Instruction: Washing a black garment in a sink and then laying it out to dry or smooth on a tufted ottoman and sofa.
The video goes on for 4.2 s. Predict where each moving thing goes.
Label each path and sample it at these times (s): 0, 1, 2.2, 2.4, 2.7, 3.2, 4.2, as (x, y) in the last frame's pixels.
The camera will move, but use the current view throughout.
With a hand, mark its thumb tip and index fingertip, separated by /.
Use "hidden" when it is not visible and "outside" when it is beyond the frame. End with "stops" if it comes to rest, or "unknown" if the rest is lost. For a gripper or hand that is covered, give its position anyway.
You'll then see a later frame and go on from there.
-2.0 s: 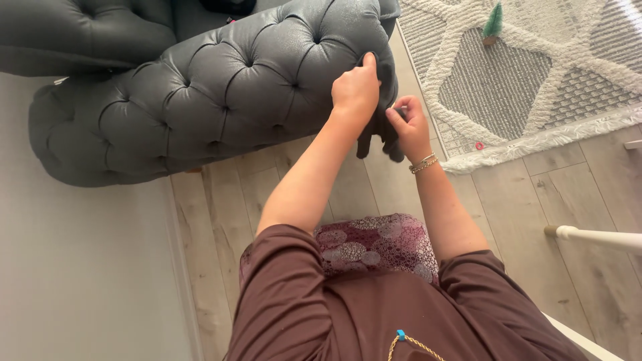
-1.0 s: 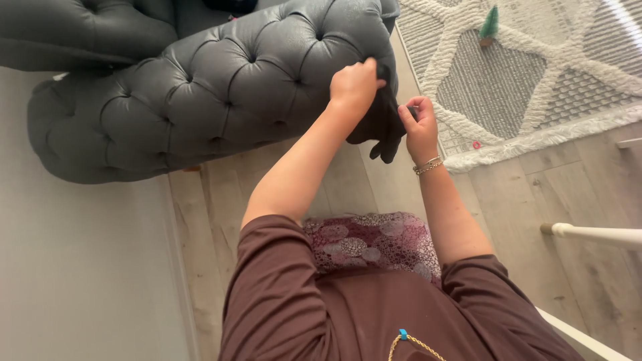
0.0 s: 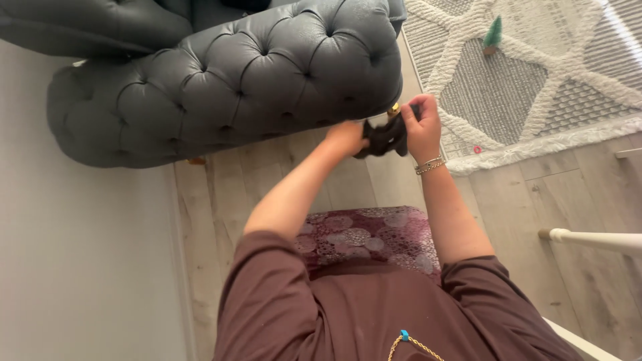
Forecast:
black cloth: (384, 136) (364, 127) (328, 143) (326, 142) (330, 146) (332, 155) (325, 157)
left hand: (367, 138)/(359, 133) (354, 155)/(350, 150) (325, 107)/(313, 93) (314, 110)/(311, 99) (308, 134)/(307, 120) (321, 157)/(326, 151) (314, 148)/(308, 135)
right hand: (402, 107)/(410, 106) (379, 84)/(374, 75) (353, 153)/(351, 147) (347, 153)/(347, 146) (348, 155)/(346, 149) (344, 165)/(346, 156) (336, 158)/(338, 152)

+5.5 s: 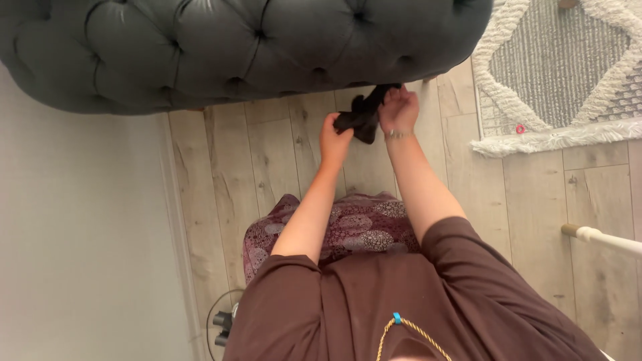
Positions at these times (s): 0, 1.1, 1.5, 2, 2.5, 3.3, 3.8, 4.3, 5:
black cloth: (363, 115) (321, 109) (275, 119) (282, 113) (277, 125) (454, 32) hidden hidden hidden
left hand: (352, 128)/(345, 115) (287, 90)/(289, 83) (249, 118)/(233, 110) (252, 107)/(235, 101) (257, 113)/(244, 104) (435, 36)/(466, 3) unknown
right hand: (399, 91)/(396, 80) (374, 88)/(348, 82) (351, 102)/(331, 102) (313, 97)/(310, 97) (298, 133)/(302, 116) (458, 84)/(494, 28) unknown

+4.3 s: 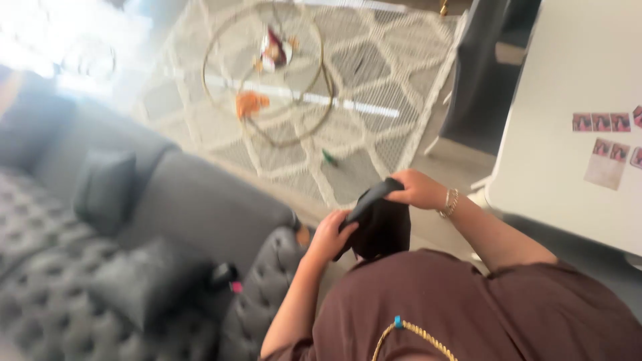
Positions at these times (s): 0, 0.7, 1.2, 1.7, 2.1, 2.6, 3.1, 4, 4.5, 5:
black cloth: (379, 219) (401, 28) outside outside outside outside outside outside outside outside
left hand: (355, 226)/(352, 213) (373, 45)/(374, 38) outside outside outside outside outside outside outside outside
right hand: (386, 201)/(388, 197) (420, 16)/(419, 7) outside outside outside outside outside outside outside outside

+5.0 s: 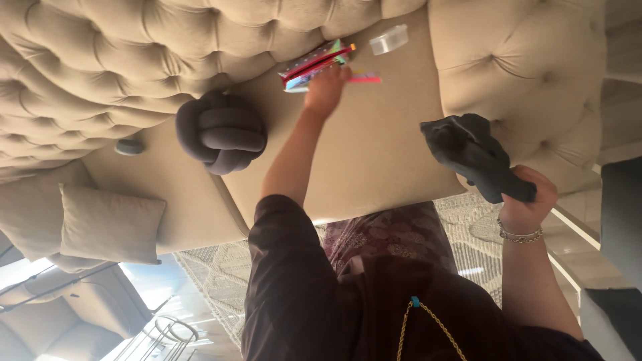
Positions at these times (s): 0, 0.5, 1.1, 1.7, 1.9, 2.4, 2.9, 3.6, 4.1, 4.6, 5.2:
black cloth: (471, 153) (443, 143) (482, 154) (583, 126) (550, 109) (540, 89) (537, 84) (501, 104) (498, 83) (485, 56) (484, 43)
bunch of colored pens: (336, 83) (298, 67) (307, 73) hidden hidden hidden hidden hidden hidden hidden hidden
left hand: (340, 84)/(346, 76) (311, 57)/(313, 58) (338, 73)/(338, 64) (538, 116)/(539, 110) (530, 78)/(529, 76) (568, 19)/outside (552, 11)/outside (500, 72)/(516, 60) (540, 29)/(549, 9) outside outside
right hand: (502, 184)/(506, 185) (478, 175)/(482, 178) (512, 194)/(517, 193) (625, 128)/outside (553, 121)/(593, 97) (524, 113)/(556, 101) (526, 110)/(553, 96) (482, 107)/(513, 92) (493, 94)/(558, 83) (485, 75)/(532, 53) (489, 56)/(537, 23)

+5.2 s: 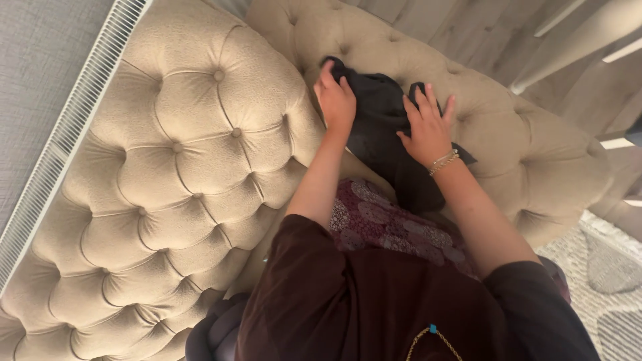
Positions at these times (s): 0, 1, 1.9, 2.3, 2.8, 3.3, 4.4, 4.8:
black cloth: (384, 130) (367, 118) (366, 106) (365, 105) (368, 110) (379, 131) (396, 151) (396, 156)
left hand: (345, 75)/(326, 60) (331, 58)/(300, 55) (360, 13)/(342, 3) (347, 4)/outside (369, 14)/(370, 6) (395, 27)/(391, 26) (399, 75)/(400, 74) (386, 104)/(383, 94)
right hand: (398, 135)/(404, 95) (375, 121)/(379, 80) (375, 119)/(381, 79) (373, 114)/(380, 74) (376, 114)/(382, 78) (381, 113)/(382, 92) (412, 177)/(432, 141) (412, 178)/(431, 143)

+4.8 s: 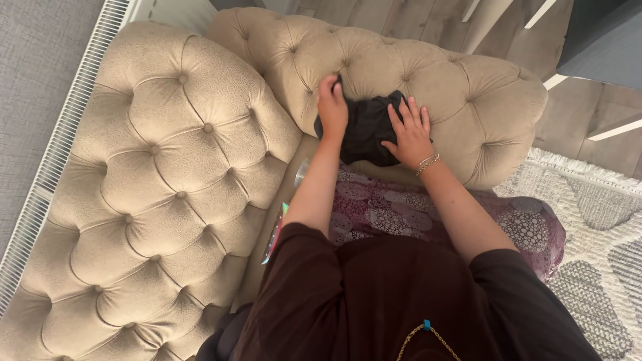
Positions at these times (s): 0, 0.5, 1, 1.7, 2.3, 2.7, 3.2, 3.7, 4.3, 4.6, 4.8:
black cloth: (364, 128) (365, 130) (364, 116) (377, 137) (380, 130) (387, 168) (428, 167) (369, 153) (367, 160) (370, 156) (369, 151)
left hand: (342, 84)/(338, 77) (348, 67)/(349, 63) (406, 88)/(407, 78) (383, 101)/(382, 92) (404, 89)/(404, 76) (375, 145)/(374, 132) (375, 173)/(373, 164) (359, 117)/(352, 100) (352, 135)/(349, 128) (362, 122)/(361, 104) (361, 113)/(361, 103)
right hand: (384, 146)/(390, 106) (384, 146)/(390, 108) (393, 147)/(393, 116) (395, 149)/(393, 119) (396, 149)/(393, 118) (414, 172)/(416, 157) (460, 163)/(475, 125) (390, 174)/(394, 158) (388, 174)/(390, 160) (386, 171)/(387, 158) (384, 168)/(386, 155)

